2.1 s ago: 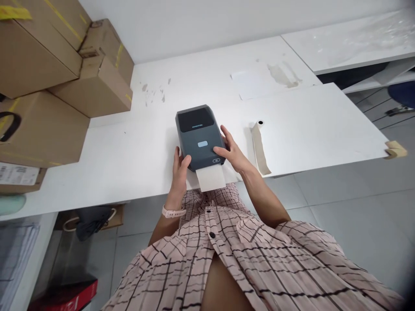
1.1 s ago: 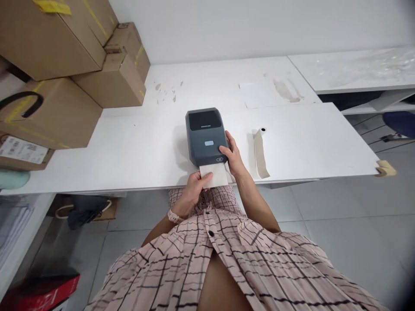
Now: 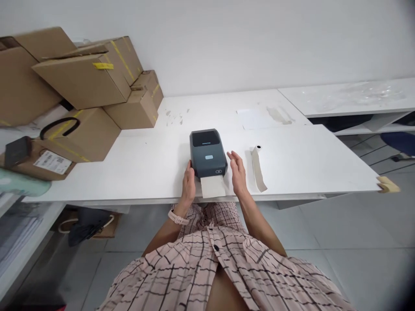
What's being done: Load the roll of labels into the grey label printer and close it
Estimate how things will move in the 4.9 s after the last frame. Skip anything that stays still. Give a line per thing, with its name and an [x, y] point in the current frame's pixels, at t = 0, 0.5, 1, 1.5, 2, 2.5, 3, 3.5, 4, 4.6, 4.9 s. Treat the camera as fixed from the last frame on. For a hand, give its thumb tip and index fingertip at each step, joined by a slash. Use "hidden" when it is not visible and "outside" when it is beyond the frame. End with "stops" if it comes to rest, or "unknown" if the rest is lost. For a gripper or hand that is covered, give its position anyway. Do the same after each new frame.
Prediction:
grey label printer: [207, 153] [208, 147] [205, 135] stops
wide white label roll: hidden [206, 149] [206, 149] [205, 149] [237, 132] [230, 135] stops
small narrow paper roll: [257, 149] [257, 149] [257, 149] [257, 149] [257, 149] [257, 149] [240, 133] [205, 154] stops
left hand: [190, 168]/[190, 159] [181, 146]/[185, 136] [196, 155]/[193, 150] [194, 156]/[196, 152] [194, 156]/[195, 151] [193, 156]/[195, 151] [194, 156]/[195, 150] [195, 156]/[195, 149] [199, 154]/[195, 146] [201, 153]/[195, 145] [204, 157]/[193, 150]
right hand: [231, 160]/[229, 152] [238, 135]/[229, 127] [211, 110]/[220, 89] [205, 159]/[192, 140] [239, 140]/[233, 120] [251, 141]/[247, 126] [234, 142]/[227, 135] [206, 156]/[200, 152] [213, 171]/[204, 168] [206, 181]/[202, 170] [222, 137]/[219, 122]

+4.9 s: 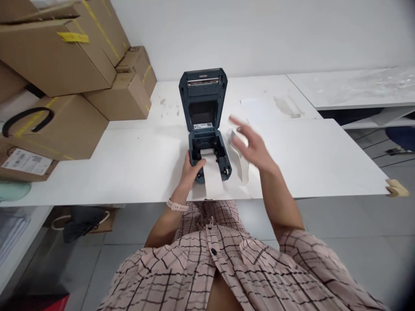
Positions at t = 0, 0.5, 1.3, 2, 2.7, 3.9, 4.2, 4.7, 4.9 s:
grey label printer: [206, 130] [210, 146] [209, 152] [209, 150] [209, 146] [206, 129] stops
small narrow paper roll: [207, 153] [207, 153] [207, 153] [207, 153] [207, 153] [208, 154] [208, 154] [286, 161] [273, 146]
left hand: [205, 158]/[192, 147] [183, 165]/[180, 155] [202, 166]/[193, 152] [204, 187]/[203, 200] [188, 139]/[182, 122] unknown
right hand: [228, 138]/[224, 119] [239, 106]/[218, 104] [221, 162]/[230, 145] [213, 167]/[211, 157] [244, 131]/[238, 112] [207, 151]/[203, 153] [208, 155]/[200, 155] [284, 166]/[274, 161] [271, 151]/[269, 146]

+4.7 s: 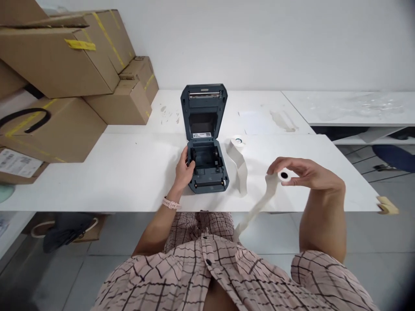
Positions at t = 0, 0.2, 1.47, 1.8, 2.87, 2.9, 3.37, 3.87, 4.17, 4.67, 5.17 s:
grey label printer: [206, 139] [206, 139] [206, 139] [206, 139] [206, 139] [206, 139] [206, 139] [207, 157] [207, 161] stops
wide white label roll: [237, 145] [237, 145] [220, 136] [204, 153] stops
small narrow paper roll: [283, 176] [270, 159] hidden hidden [259, 158] stops
left hand: [195, 159]/[187, 145] [195, 159]/[188, 145] [195, 159]/[188, 144] [192, 162]/[187, 145] [200, 166]/[189, 153] [201, 167]/[189, 153] [204, 172]/[189, 153] [186, 181]/[177, 168] [198, 176]/[185, 162] [201, 195]/[186, 180] [207, 204]/[202, 216]
right hand: [281, 181]/[272, 174] [268, 164]/[266, 159] [220, 146]/[216, 130] [205, 165]/[198, 152] [202, 193]/[199, 173] [202, 193]/[198, 173] [227, 139]/[223, 123] [230, 131]/[217, 130] [219, 174]/[229, 156] [219, 177]/[228, 159] [219, 178]/[228, 160]

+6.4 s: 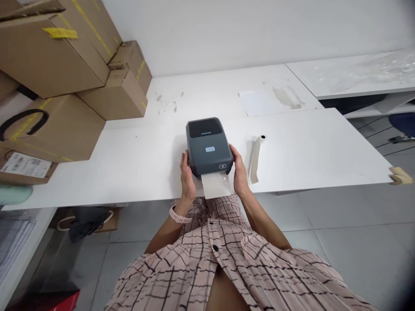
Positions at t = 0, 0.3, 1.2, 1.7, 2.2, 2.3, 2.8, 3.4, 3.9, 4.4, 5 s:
grey label printer: [209, 147] [207, 130] [204, 124] [204, 124] [204, 124] [204, 124] [204, 124] [204, 124] [204, 124] [204, 124] [208, 140]
wide white label roll: [206, 143] [206, 143] [205, 143] [232, 129] [237, 125] stops
small narrow paper roll: [262, 138] [262, 138] [262, 138] [262, 138] [262, 138] [262, 138] [250, 131] [204, 147] [207, 149] stops
left hand: [185, 166]/[185, 150] [183, 131]/[180, 117] [193, 151]/[193, 141] [193, 151]/[192, 140] [192, 151]/[193, 140] [192, 151]/[193, 140] [193, 151]/[194, 139] [195, 151]/[193, 140] [198, 148]/[193, 136] [201, 151]/[194, 141] [172, 167]/[178, 161]
right hand: [238, 157]/[231, 143] [234, 116]/[232, 94] [207, 146]/[196, 132] [233, 143]/[218, 115] [236, 131]/[237, 116] [244, 129]/[243, 115] [245, 140]/[238, 131] [208, 153]/[201, 149] [208, 170]/[198, 167] [220, 154]/[217, 133] [234, 105]/[218, 96]

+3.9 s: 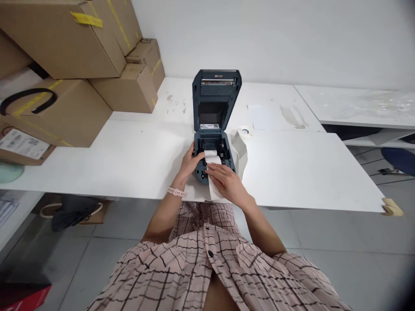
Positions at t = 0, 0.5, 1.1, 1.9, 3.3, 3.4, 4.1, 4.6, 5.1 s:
grey label printer: [214, 129] [214, 129] [216, 146] [213, 154] [220, 148] [219, 146] [214, 130] stops
small narrow paper roll: [211, 154] [211, 154] [211, 154] [211, 154] [211, 154] [211, 154] [211, 154] [210, 154] [263, 161]
left hand: [204, 152]/[199, 139] [206, 155]/[200, 144] [177, 168]/[181, 162] [207, 165]/[196, 151] [197, 156]/[189, 136] [198, 142]/[188, 120] [206, 153]/[196, 134] [201, 154]/[193, 133] [201, 154]/[193, 134]
right hand: [211, 175]/[201, 171] [228, 161]/[228, 141] [251, 117]/[234, 105] [227, 164]/[235, 150] [246, 152]/[244, 132] [248, 135]/[247, 113] [227, 112]/[223, 97] [210, 153]/[206, 154] [262, 167]/[254, 158]

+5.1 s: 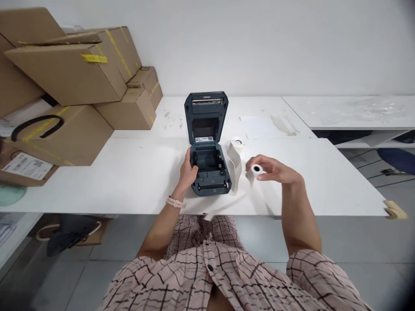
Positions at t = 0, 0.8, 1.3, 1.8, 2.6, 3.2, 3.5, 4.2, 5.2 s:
grey label printer: [208, 144] [208, 144] [208, 144] [208, 144] [208, 144] [208, 144] [210, 151] [209, 164] [209, 164]
wide white label roll: [236, 145] [237, 145] [231, 144] [208, 160] [207, 160] [207, 160] [207, 160] hidden hidden
small narrow paper roll: [255, 170] [262, 161] stops
right hand: [255, 176]/[247, 168] [244, 154]/[239, 138] [230, 154]/[224, 138] [206, 170]/[201, 157] [202, 194]/[199, 179] [242, 86]/[230, 86] [244, 119]/[220, 118] [220, 176]/[228, 162] [205, 182]/[204, 173]

